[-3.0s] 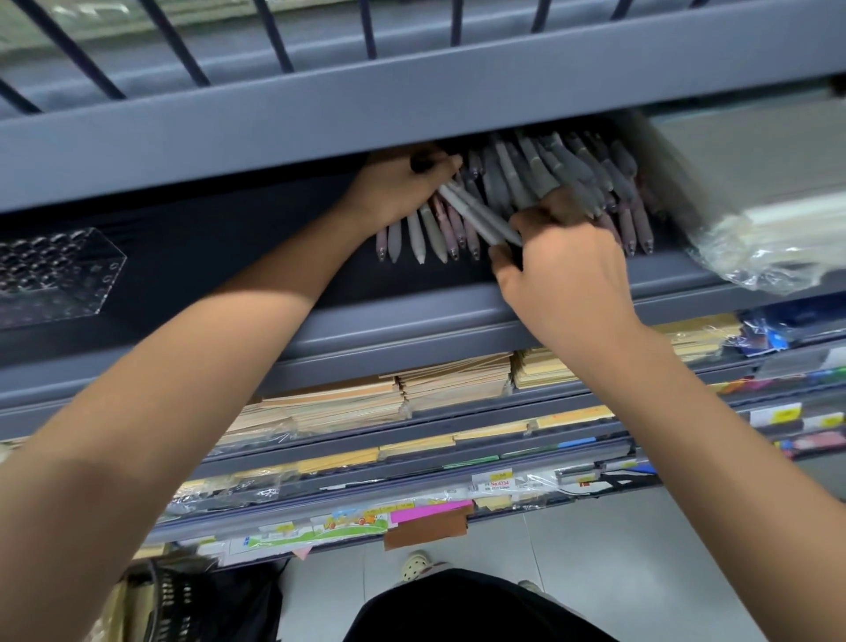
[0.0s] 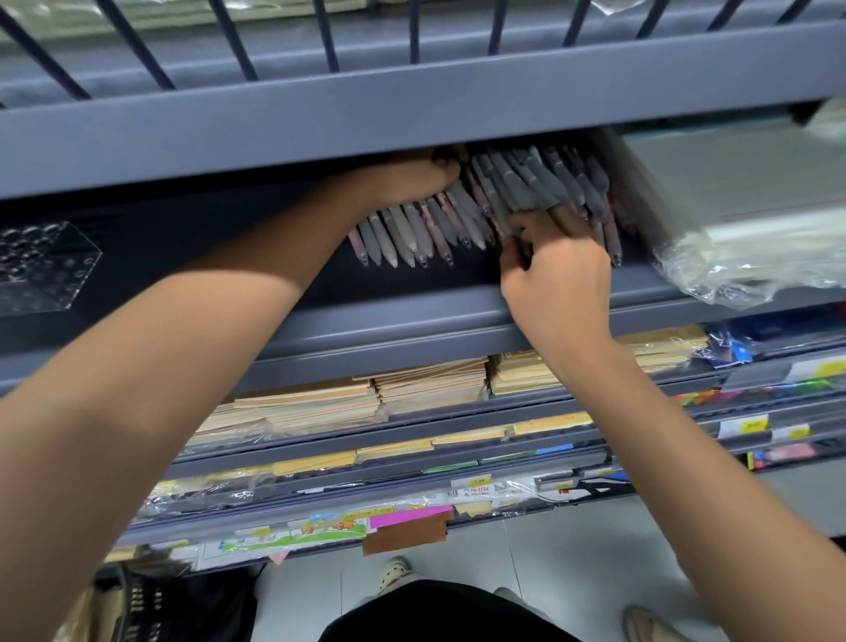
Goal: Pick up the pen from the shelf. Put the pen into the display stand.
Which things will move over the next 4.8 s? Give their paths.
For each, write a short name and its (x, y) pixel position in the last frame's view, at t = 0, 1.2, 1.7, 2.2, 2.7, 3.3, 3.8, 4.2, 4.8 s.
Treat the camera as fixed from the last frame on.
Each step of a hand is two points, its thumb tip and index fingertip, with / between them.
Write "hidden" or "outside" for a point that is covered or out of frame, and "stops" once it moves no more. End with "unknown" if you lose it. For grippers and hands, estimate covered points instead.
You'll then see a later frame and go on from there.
bunch of pink and gray pens: (412, 225) (397, 220) (403, 217) (408, 219) (374, 215) (346, 225) (312, 238) (226, 401) outside
pink pen: hidden hidden hidden hidden hidden hidden (468, 177) (442, 297) outside
gray pen: hidden hidden hidden hidden hidden hidden hidden (272, 392) outside
left hand: (460, 159)/(467, 151) (386, 165)/(341, 192) (467, 189)/(395, 201) (451, 211)/(420, 221) (407, 220)/(398, 219) unknown
right hand: (520, 241)/(515, 216) (474, 223)/(475, 218) (478, 247)/(458, 252) (522, 229)/(501, 235) (488, 189)/(497, 184) (454, 194)/(465, 167) (479, 183)/(494, 210) (428, 356)/(413, 367) outside

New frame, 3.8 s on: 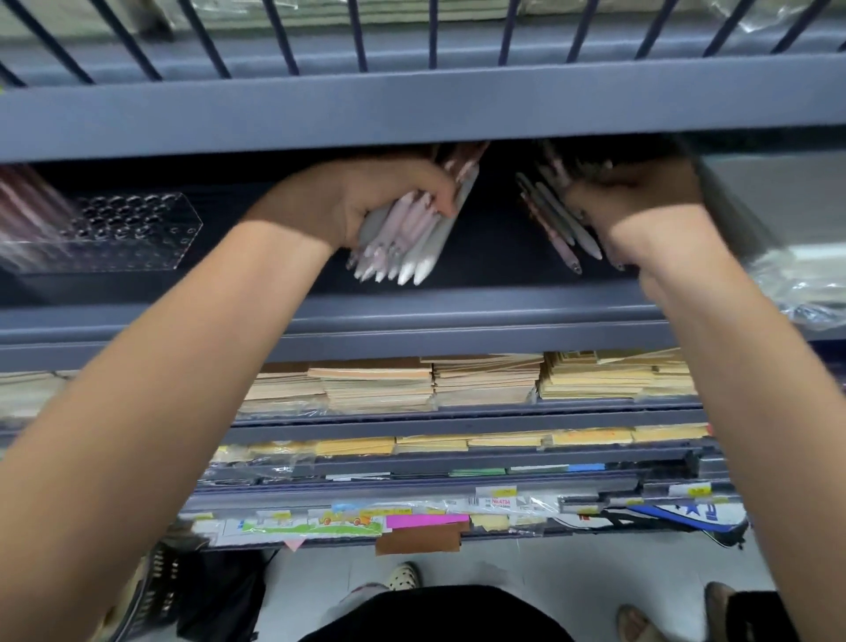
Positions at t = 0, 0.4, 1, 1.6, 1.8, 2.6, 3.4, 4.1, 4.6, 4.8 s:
bunch of pink and gray pens: (410, 222) (328, 358) outside outside outside outside outside outside outside outside
pink pen: (562, 179) (543, 280) (56, 510) outside outside outside outside outside hidden hidden
gray pen: hidden (366, 357) outside outside outside outside outside outside outside outside
left hand: (449, 231)/(444, 240) (371, 361)/(369, 335) outside outside outside outside outside outside outside outside
right hand: (567, 186)/(577, 213) (511, 339)/(500, 347) (78, 548)/(51, 530) outside outside outside (37, 217)/(52, 193) outside outside outside

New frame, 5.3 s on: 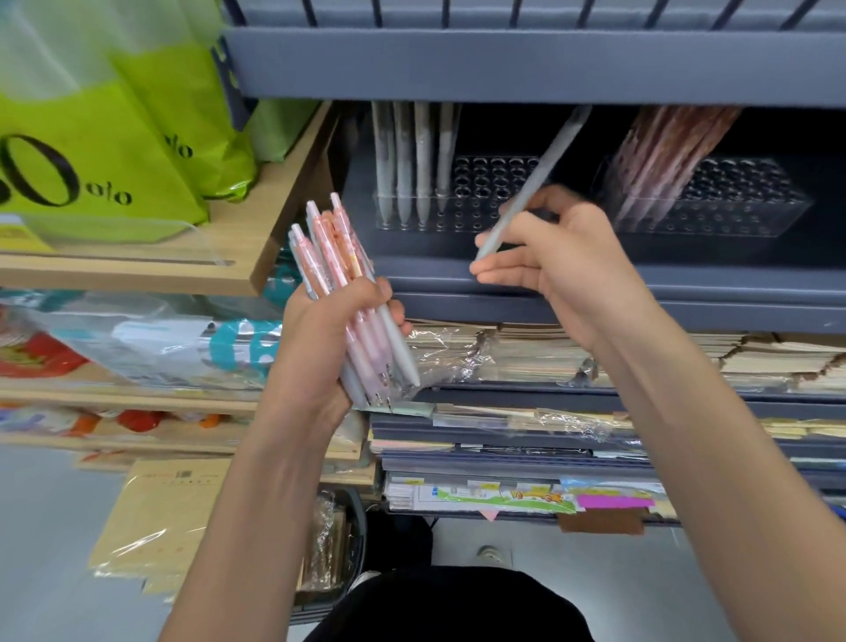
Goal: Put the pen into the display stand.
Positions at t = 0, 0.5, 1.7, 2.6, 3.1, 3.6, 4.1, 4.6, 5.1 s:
bunch of pink and gray pens: (353, 304) (320, 313) (322, 329) (336, 327) (382, 316) (372, 303) (350, 315) (329, 327) (347, 327)
gray pen: (533, 185) (509, 147) (453, 157) (445, 163) stops
gray pen: (398, 338) (365, 350) (365, 362) (381, 355) (439, 291) (561, 188) (492, 133) (478, 130) (467, 126)
pink pen: hidden hidden hidden hidden hidden hidden hidden (351, 301) (374, 304)
left hand: (390, 289)/(376, 273) (358, 301)/(347, 289) (360, 316)/(348, 298) (372, 309)/(361, 304) (416, 288)/(422, 293) (401, 280)/(410, 280) (377, 293)/(379, 294) (354, 310)/(370, 303) (374, 306)/(376, 307)
right hand: (498, 233)/(500, 217) (486, 154)/(482, 150) (438, 176)/(458, 180) (414, 334)/(430, 348) (450, 354)/(451, 354) (511, 243)/(513, 235) (491, 145)/(473, 155) (482, 148)/(480, 135) (472, 154)/(484, 130)

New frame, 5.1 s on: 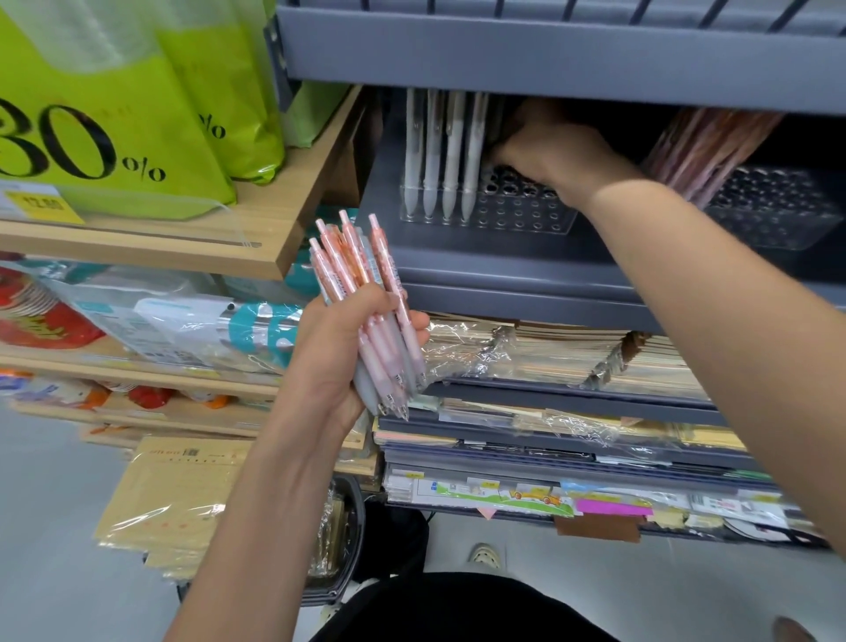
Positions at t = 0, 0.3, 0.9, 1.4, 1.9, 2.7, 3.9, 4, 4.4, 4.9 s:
bunch of pink and gray pens: (368, 315) (386, 315) (493, 302) (549, 288) (574, 272) (536, 291) (444, 307) (434, 307) (382, 309) (358, 320)
gray pen: (496, 122) (494, 143) (494, 143) (494, 143) (494, 143) (494, 143) (494, 143) (494, 143) (494, 143) hidden
pink pen: (395, 294) (421, 296) (597, 223) (791, 205) (780, 149) hidden hidden hidden hidden hidden
gray pen: hidden hidden hidden hidden hidden (569, 282) (537, 237) (525, 234) (556, 135) (492, 146)
gray pen: hidden hidden hidden hidden hidden hidden (475, 287) (463, 284) (408, 287) (384, 294)
left hand: (396, 296)/(396, 297) (416, 300)/(416, 295) (538, 295)/(535, 288) (594, 278)/(573, 262) (622, 253)/(587, 247) (577, 268)/(568, 267) (490, 291)/(481, 283) (478, 291)/(471, 282) (426, 289)/(403, 281) (399, 298)/(380, 293)
right hand: (499, 150)/(512, 126) (474, 172)/(483, 193) (623, 182)/(617, 180) (768, 210)/(777, 195) (805, 157)/(809, 144) (733, 152)/(726, 122) (573, 183)/(566, 187) (531, 206)/(529, 211) (601, 152)/(587, 131) (516, 94)/(516, 109)

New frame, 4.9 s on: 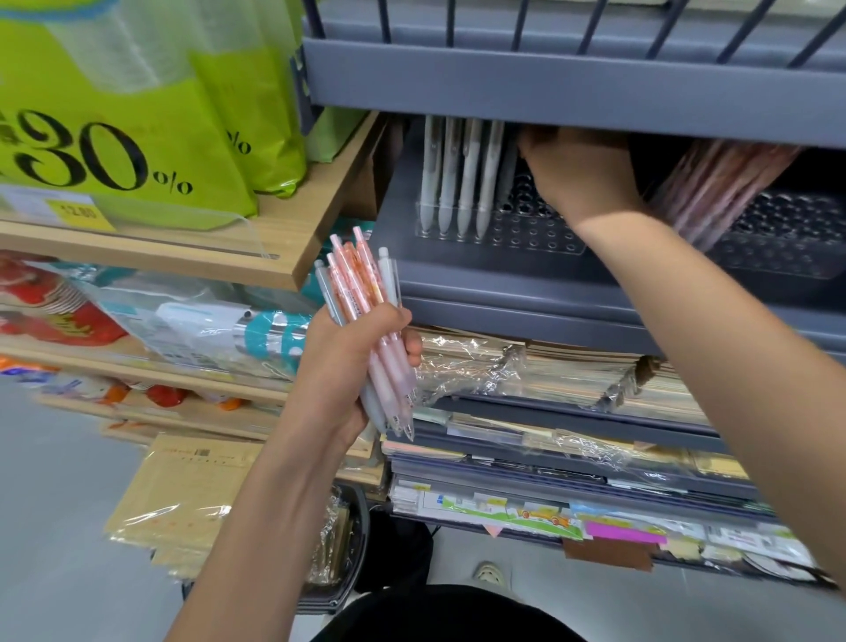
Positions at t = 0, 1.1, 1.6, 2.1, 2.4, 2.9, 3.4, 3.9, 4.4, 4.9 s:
bunch of pink and gray pens: (369, 334) (416, 324) (431, 330) (406, 333) (403, 337) (399, 341) (424, 339) (435, 346) (416, 353) (516, 338)
gray pen: (395, 310) (483, 303) (529, 259) (553, 162) (514, 172) stops
pink pen: hidden hidden hidden hidden (424, 300) (425, 301) (473, 303) (513, 254) (597, 170) outside
left hand: (411, 314)/(392, 308) (464, 308)/(460, 304) (464, 312)/(481, 307) (444, 301)/(421, 298) (429, 299)/(425, 308) (429, 312)/(425, 308) (463, 308)/(476, 300) (476, 321)/(487, 318) (444, 326)/(463, 338) (544, 315)/(572, 329)
right hand: (534, 117)/(534, 131) (492, 253)/(491, 264) (532, 240)/(539, 234) (585, 142)/(575, 149) (528, 129)/(531, 148) (518, 147)/(528, 160) (467, 269)/(469, 274) (509, 251)/(511, 247) (624, 158)/(625, 152) outside

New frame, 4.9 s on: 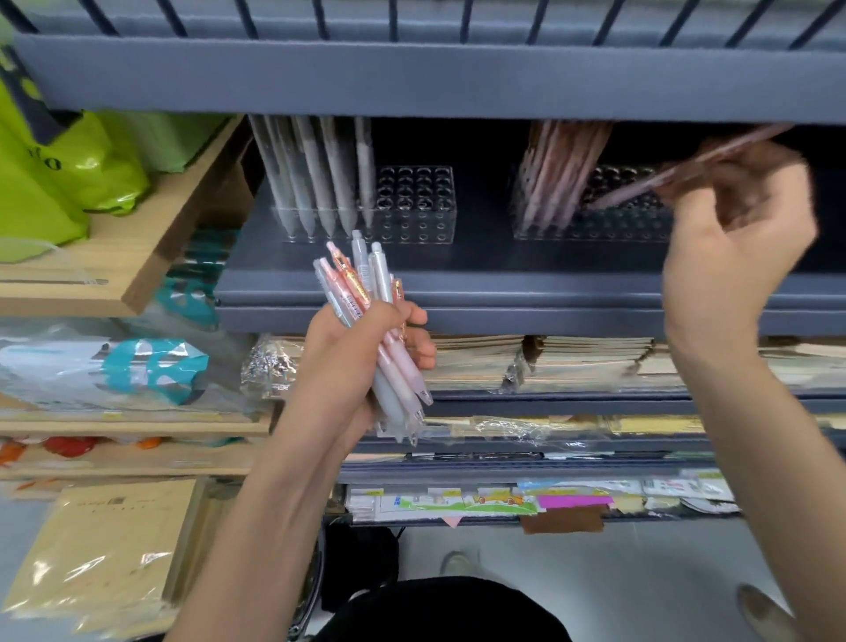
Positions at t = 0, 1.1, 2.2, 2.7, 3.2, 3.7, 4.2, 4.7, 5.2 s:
bunch of pink and gray pens: (373, 336) (457, 303) (382, 324) (393, 329) (441, 330) (475, 322) (453, 324) (430, 344) (420, 347)
pink pen: (687, 167) (588, 171) hidden hidden hidden hidden hidden hidden hidden
pink pen: hidden hidden (416, 289) (427, 298) (501, 245) (706, 150) (605, 158) (602, 164) (596, 171)
left hand: (403, 309)/(421, 321) (480, 264)/(503, 257) (417, 302)/(430, 277) (429, 314)/(449, 283) (475, 318)/(493, 312) (511, 283)/(503, 298) (490, 281)/(468, 287) (455, 298)/(457, 321) (447, 309)/(454, 321)
right hand: (696, 177)/(722, 144) (612, 148)/(603, 154) (413, 270)/(417, 273) (421, 290)/(419, 290) (510, 228)/(503, 226) (710, 151)/(720, 145) (643, 135)/(627, 140) (612, 154)/(611, 156) (615, 157)/(608, 161)

